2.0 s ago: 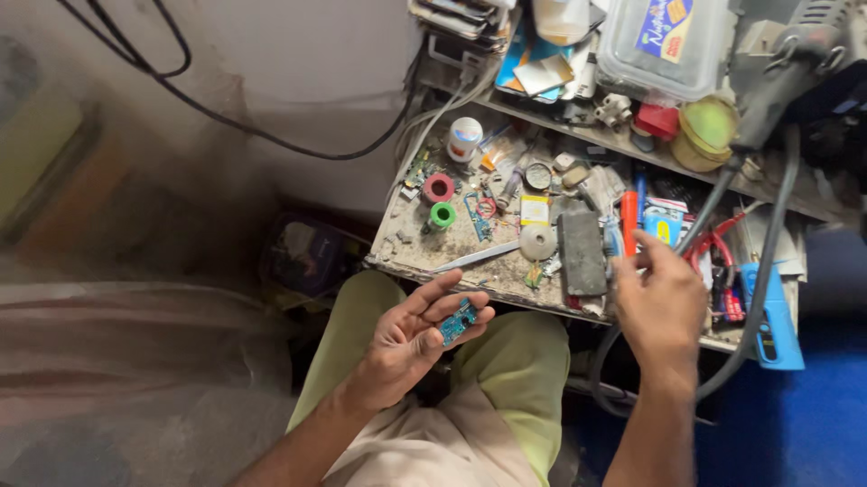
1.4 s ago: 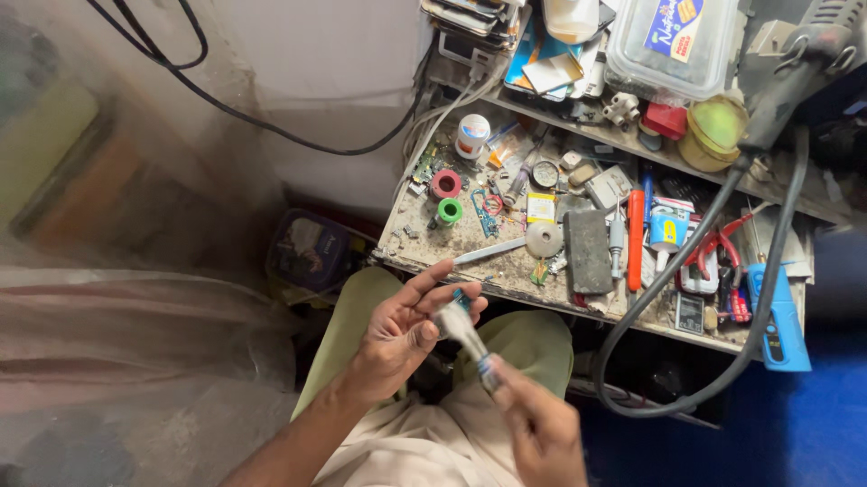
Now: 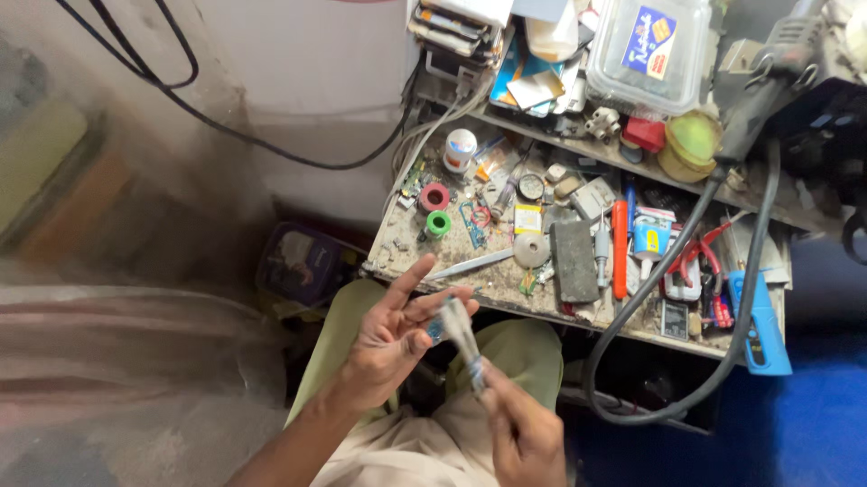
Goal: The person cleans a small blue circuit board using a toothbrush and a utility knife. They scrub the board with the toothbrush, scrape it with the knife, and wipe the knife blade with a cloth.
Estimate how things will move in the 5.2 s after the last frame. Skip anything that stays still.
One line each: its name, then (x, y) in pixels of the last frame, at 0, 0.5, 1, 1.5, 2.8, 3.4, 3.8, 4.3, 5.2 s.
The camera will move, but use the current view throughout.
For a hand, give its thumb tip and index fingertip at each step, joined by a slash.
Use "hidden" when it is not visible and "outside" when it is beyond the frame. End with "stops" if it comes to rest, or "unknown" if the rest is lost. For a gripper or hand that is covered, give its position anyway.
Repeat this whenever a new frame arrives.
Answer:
small blue circuit board: (438, 327) (444, 320) (454, 309) (453, 310) (442, 327) (441, 313) (446, 313) (453, 318) (457, 320)
white and blue toothbrush: (475, 368) (479, 364) (469, 373) (468, 380) (475, 370) (457, 391) (485, 354) (495, 345) (478, 384)
right hand: (496, 398)/(493, 369) (501, 403)/(498, 377) (495, 402)/(493, 376) (489, 406)/(489, 379) (499, 401)/(495, 371) (487, 401)/(483, 372) (498, 386)/(499, 359) (501, 378)/(504, 349) (489, 399)/(485, 373)

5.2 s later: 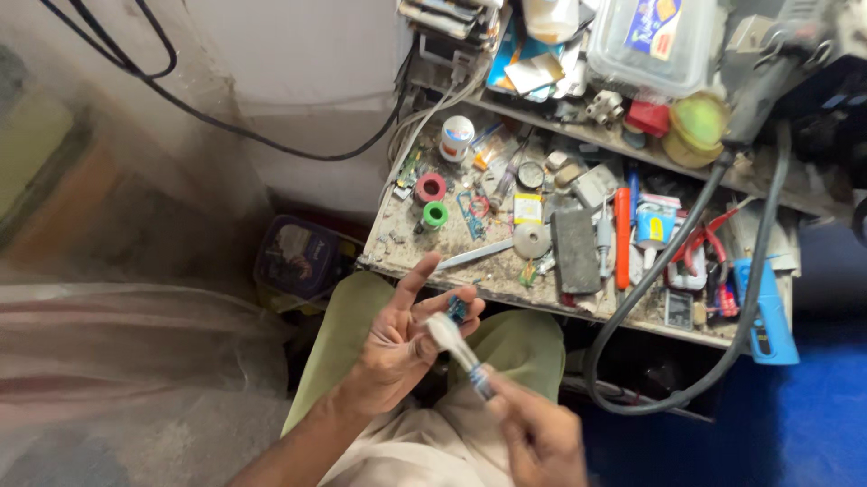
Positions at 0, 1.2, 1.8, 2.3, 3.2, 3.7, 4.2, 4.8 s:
small blue circuit board: (455, 314) (461, 382) (452, 368) (444, 364) (429, 332) (451, 323) (477, 281) (492, 266)
white and blue toothbrush: (478, 377) (490, 352) (516, 352) (480, 400) (623, 258) (606, 224) stops
left hand: (431, 336)/(439, 253) (454, 408)/(435, 323) (446, 396)/(419, 306) (438, 386)/(411, 295) (395, 331)/(434, 325) (446, 333)/(457, 314) (476, 292)/(480, 276) (488, 279)/(487, 262)
right hand: (490, 393)/(486, 367) (478, 388)/(469, 398) (526, 380)/(487, 384) (489, 425)/(478, 408) (618, 283)/(636, 247) (605, 249)/(622, 222) (727, 328)/(734, 317) (625, 293)/(652, 284)

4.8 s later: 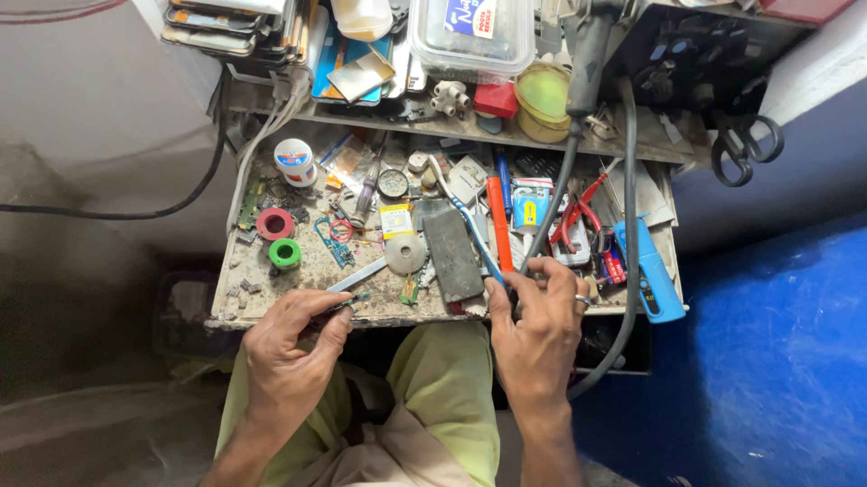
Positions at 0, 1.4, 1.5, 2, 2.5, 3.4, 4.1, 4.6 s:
orange utility knife: (499, 223) (512, 194) (510, 192) (500, 229) stops
right hand: (489, 290)/(511, 274) (491, 226)/(508, 222) (491, 228)/(510, 222) (520, 269)/(536, 272) (489, 291)/(499, 281) (607, 244)/(617, 231) (460, 292)/(484, 267) (469, 275)/(489, 246)

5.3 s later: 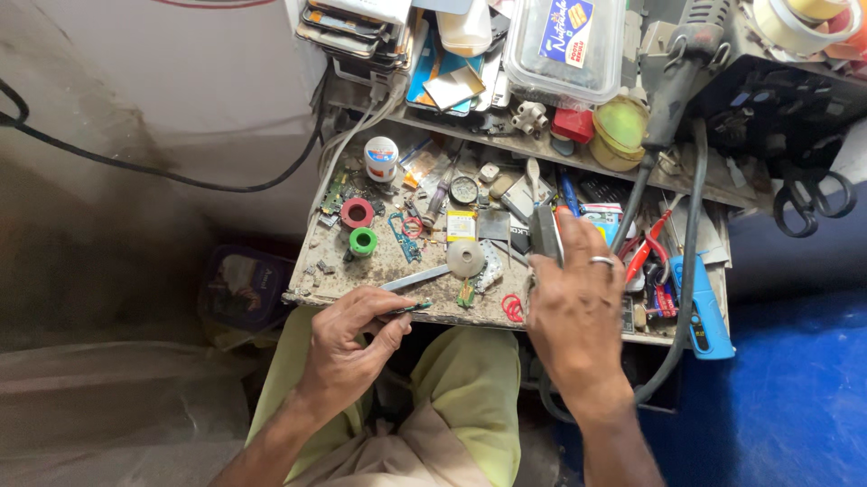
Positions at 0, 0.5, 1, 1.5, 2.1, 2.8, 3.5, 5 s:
small blue circuit board: (413, 308) (402, 311) (398, 311) (394, 313) (394, 311) (410, 301) (413, 303) (434, 341)
dark gray rectangular block: (546, 243) (539, 235) (532, 227) (524, 246) (513, 269) stops
long silver tweezers: hidden hidden hidden hidden (552, 205) (499, 314) (491, 319) (497, 369)
left hand: (404, 321)/(411, 301) (399, 326)/(401, 305) (392, 326)/(394, 304) (386, 328)/(389, 307) (390, 323)/(393, 304) (402, 314)/(405, 291) (403, 316)/(408, 296) (425, 351)/(427, 332)
right hand: (541, 274)/(537, 257) (524, 266)/(531, 257) (512, 266)/(525, 259) (506, 270)/(517, 262) (558, 210)/(553, 215) (514, 310)/(496, 303) (465, 322)/(478, 309) (458, 370)/(467, 355)

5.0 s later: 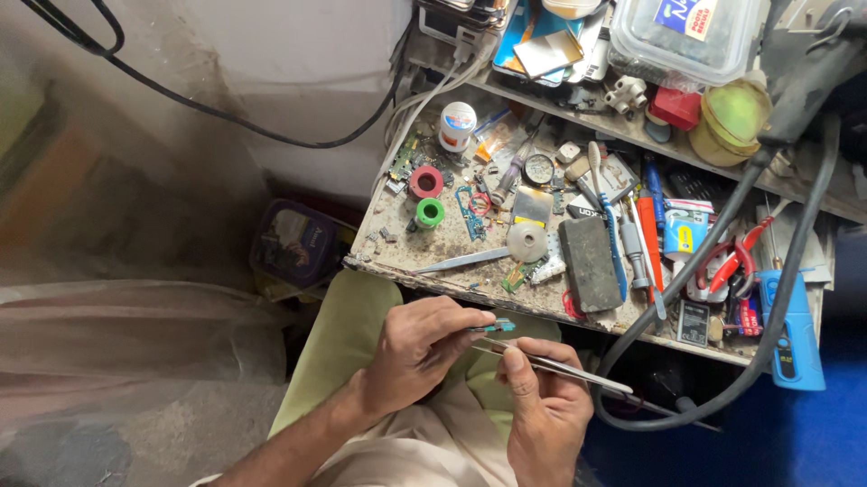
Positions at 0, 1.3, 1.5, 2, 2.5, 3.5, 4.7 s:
small blue circuit board: (493, 327) (488, 292) (488, 294) (489, 300) (493, 300) (491, 301) hidden
long silver tweezers: (553, 367) (565, 328) (563, 328) (559, 329) (566, 330) (557, 334) (557, 250)
left hand: (482, 335)/(488, 317) (469, 308)/(480, 283) (469, 308)/(481, 283) (469, 308)/(482, 290) stops
right hand: (510, 360)/(522, 346) (518, 313)/(528, 306) (514, 313)/(524, 306) (509, 317)/(513, 310) (517, 316)/(523, 312) (511, 319)/(515, 316) (542, 265)/(571, 249)

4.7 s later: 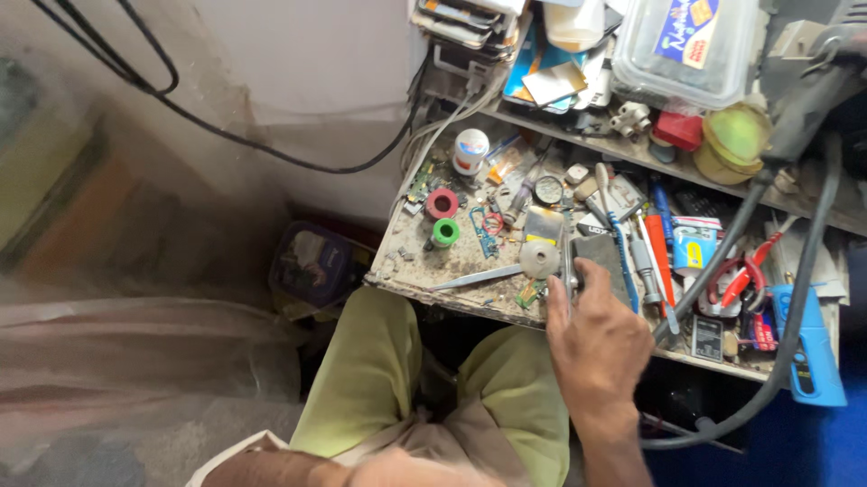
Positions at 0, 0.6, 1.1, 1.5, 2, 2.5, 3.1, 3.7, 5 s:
small blue circuit board: hidden (478, 316) (479, 320) (490, 347) (488, 342) (489, 343) (495, 344) (483, 337) (479, 299)
white and blue toothbrush: (619, 237) (617, 220) (570, 311) (517, 361) (526, 369) (536, 376) (523, 365) (527, 368) (624, 240)
right hand: (553, 280)/(581, 265) (620, 233)/(634, 233) (588, 332)/(578, 312) (539, 383)/(524, 357) (538, 386)/(526, 359) (552, 392)/(537, 364) (543, 390)/(531, 363) (545, 387)/(532, 358) (641, 264)/(645, 251)

